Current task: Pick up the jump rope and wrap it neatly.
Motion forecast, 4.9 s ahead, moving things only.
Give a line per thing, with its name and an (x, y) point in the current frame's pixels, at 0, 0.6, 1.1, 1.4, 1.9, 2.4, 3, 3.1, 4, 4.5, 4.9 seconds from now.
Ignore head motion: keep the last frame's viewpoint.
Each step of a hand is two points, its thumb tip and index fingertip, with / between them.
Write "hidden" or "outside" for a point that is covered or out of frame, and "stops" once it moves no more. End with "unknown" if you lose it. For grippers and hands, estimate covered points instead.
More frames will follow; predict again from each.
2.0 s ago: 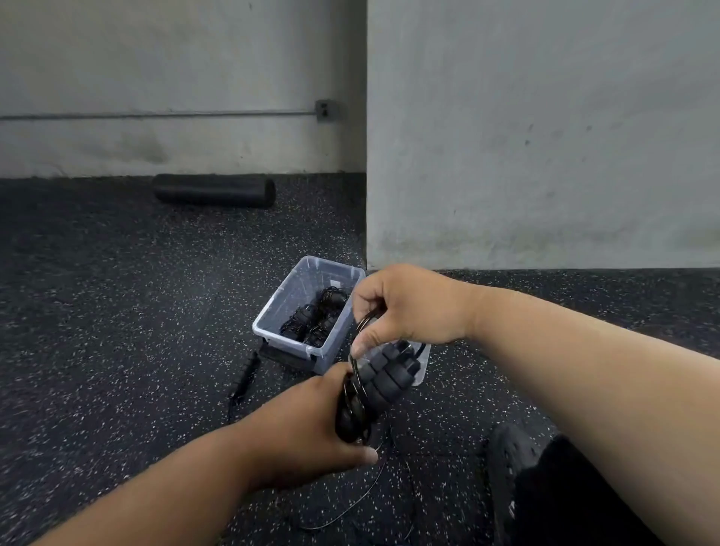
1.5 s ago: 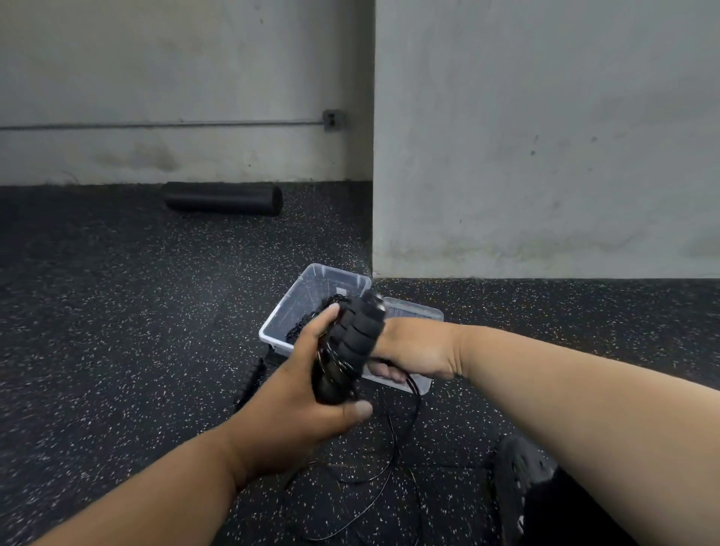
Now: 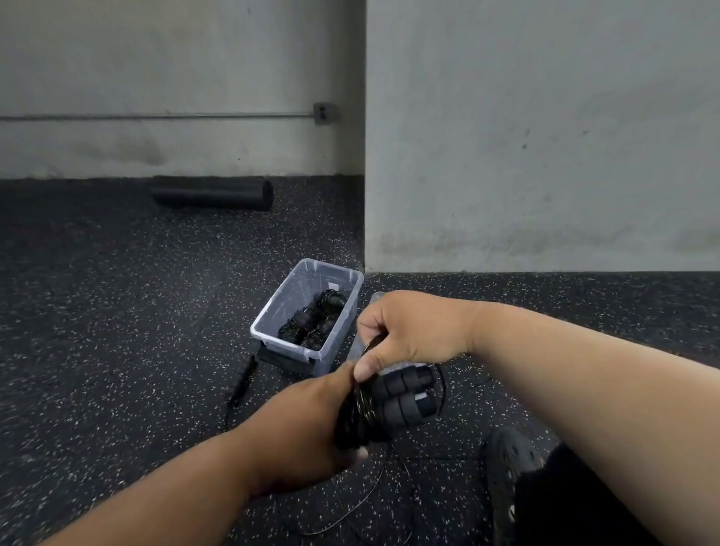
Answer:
black jump rope with foam handles: (378, 405) (310, 342) (359, 366) (310, 328) (325, 363) (371, 429) (357, 385) (354, 382) (326, 366) (324, 375) (373, 400)
left hand: (365, 451)/(376, 370) (329, 390)/(298, 323) (368, 436)/(365, 331) (340, 369)/(319, 326) (348, 400)/(331, 360) (363, 487)/(378, 404) (335, 449)/(374, 386) (336, 445)/(374, 379) (346, 383)/(328, 360) (351, 397)/(316, 354) (376, 449)/(375, 364)
right hand: (355, 375)/(388, 350) (369, 386)/(366, 392) (367, 332)/(392, 350) (360, 377)/(360, 384) (367, 386)/(371, 379) (363, 404)/(373, 390) (344, 346)/(355, 349) (347, 338)/(357, 337) (371, 284)/(379, 290) (353, 322)/(358, 330) (371, 256)/(375, 272)

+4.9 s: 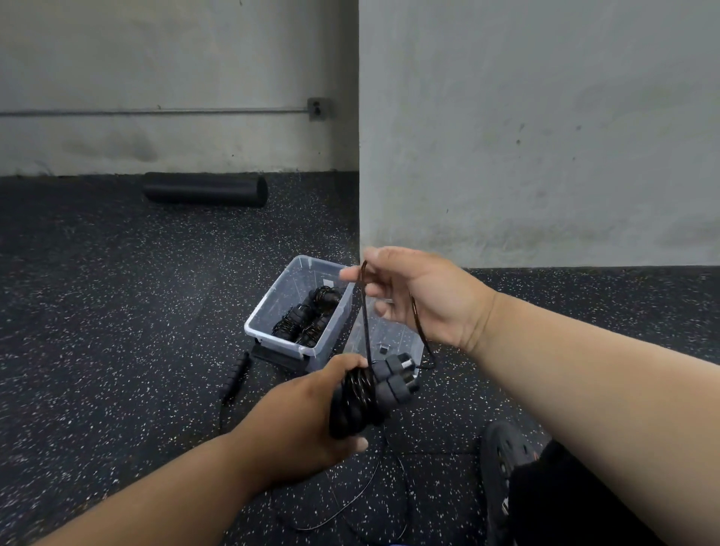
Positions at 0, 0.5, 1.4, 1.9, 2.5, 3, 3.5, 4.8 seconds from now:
black jump rope with foam handles: (363, 396) (386, 431) (274, 331) (279, 320) (259, 309) (258, 302) (293, 320) (287, 324)
left hand: (368, 446)/(366, 361) (374, 465)/(395, 389) (296, 326)/(284, 328) (278, 312)/(308, 338) (259, 305)/(288, 322) (248, 296)/(281, 314) (297, 324)/(308, 311) (313, 331)/(281, 319)
right hand: (360, 252)/(365, 268) (365, 271)/(368, 289) (315, 385)/(320, 381) (337, 371)/(326, 368) (323, 393)/(336, 382) (365, 359)/(384, 359) (343, 377)/(334, 369) (325, 364)/(345, 371)

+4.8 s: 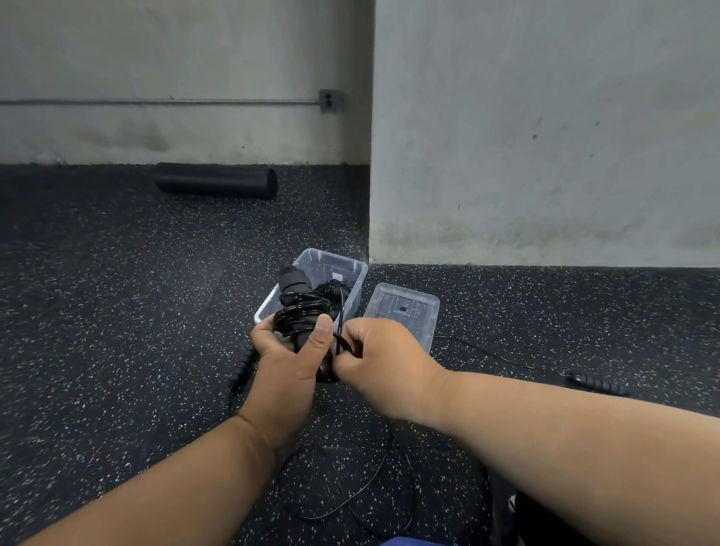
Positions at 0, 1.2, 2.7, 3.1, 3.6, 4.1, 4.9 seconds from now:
black jump rope with foam handles: (302, 315) (299, 313) (330, 334) (330, 345) stops
left hand: (328, 323)/(295, 311) (317, 319)/(302, 308) (349, 351)/(325, 298) (335, 343)/(332, 299) (337, 344)/(335, 298) (341, 348)/(324, 283) (337, 343)/(334, 285)
right hand: (339, 356)/(359, 364) (327, 333)/(360, 337) (341, 305)/(357, 312) (344, 325)/(354, 332) (352, 320)/(357, 335) (338, 334)/(354, 330) (349, 322)/(351, 327)

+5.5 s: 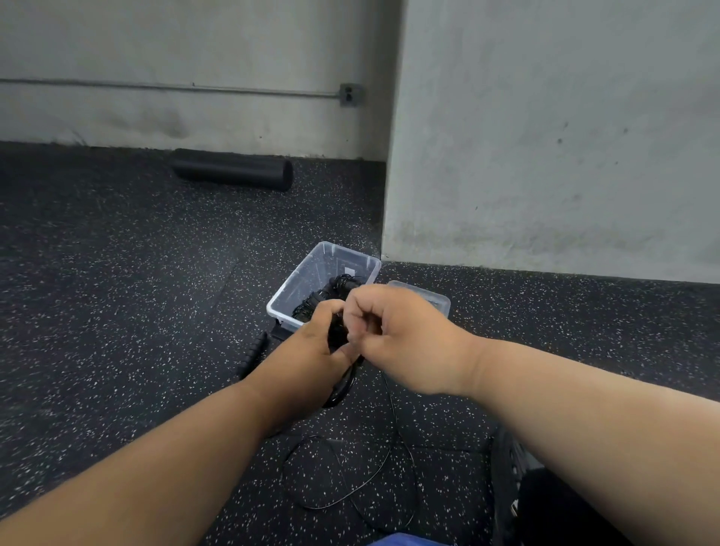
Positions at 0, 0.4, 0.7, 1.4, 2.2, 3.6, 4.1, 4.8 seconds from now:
black jump rope with foam handles: (339, 338) (350, 345) (342, 337) (337, 330) (341, 283) (344, 289) (348, 285) (348, 285)
black jump rope with foam handles: (375, 474) (375, 474) (375, 474) (375, 474) (375, 474) (375, 474) (375, 474) (362, 449)
left hand: (360, 339)/(356, 323) (375, 337)/(358, 321) (361, 336)/(347, 324) (357, 369)/(313, 287) (310, 331)/(294, 307) (303, 330)/(294, 316) (300, 332)/(293, 316) (308, 353)/(303, 338)
right hand: (366, 337)/(359, 342) (359, 305)/(361, 301) (372, 293)/(377, 298) (328, 316)/(333, 329) (339, 266)/(341, 272) (340, 259)/(359, 262) (324, 299)/(325, 301) (394, 424)/(391, 421)

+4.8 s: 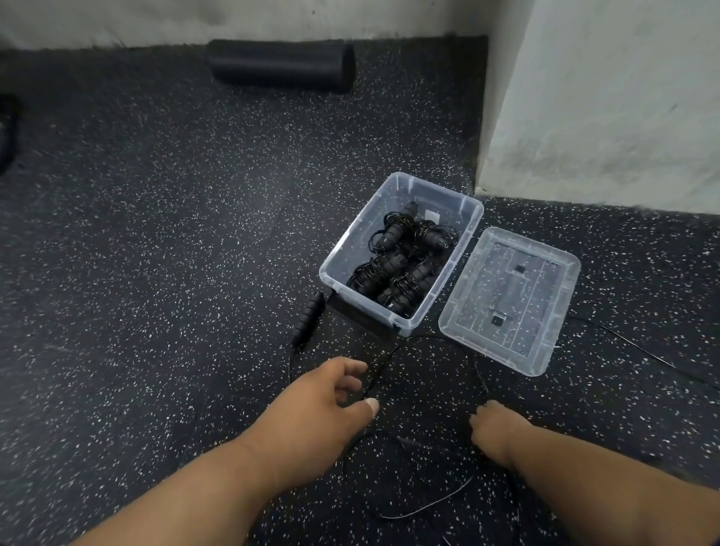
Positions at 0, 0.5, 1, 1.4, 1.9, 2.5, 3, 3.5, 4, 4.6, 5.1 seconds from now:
black jump rope with foam handles: (439, 456) (392, 394) (455, 530) outside hidden hidden hidden hidden hidden hidden hidden
left hand: (375, 394)/(367, 357) (398, 452)/(371, 363) (490, 505)/(450, 459) (430, 474)/(407, 501) outside/(440, 383) (519, 531)/outside (240, 351)/(265, 401) outside (313, 403)/(309, 455) (293, 446)/outside outside/(509, 495)
right hand: (487, 443)/(481, 432) (411, 381)/(418, 391) (469, 497)/(490, 527) unknown

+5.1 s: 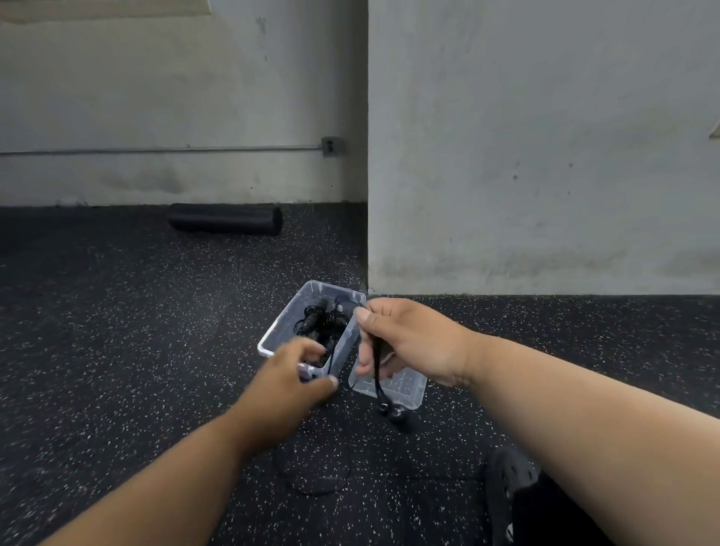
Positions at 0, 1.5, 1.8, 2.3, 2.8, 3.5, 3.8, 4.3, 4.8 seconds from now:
black jump rope with foam handles: (380, 388) (301, 358) (302, 357) (328, 338) (338, 357) (300, 290) (267, 291) (311, 349) (373, 387)
left hand: (338, 382)/(324, 349) (289, 317)/(317, 302) (292, 321)/(313, 306) (319, 321)/(307, 320) (338, 387)/(335, 316) (330, 322)/(317, 303) (296, 322)/(286, 309) (304, 401)/(311, 373) (354, 419)/(355, 382)
right hand: (357, 310)/(363, 335) (311, 355)/(309, 370) (301, 373)/(307, 387) (342, 380)/(349, 368) (385, 372)/(378, 352) (328, 359)/(318, 324) (316, 377)/(334, 393) (346, 345)/(370, 338) (350, 360)/(363, 356)

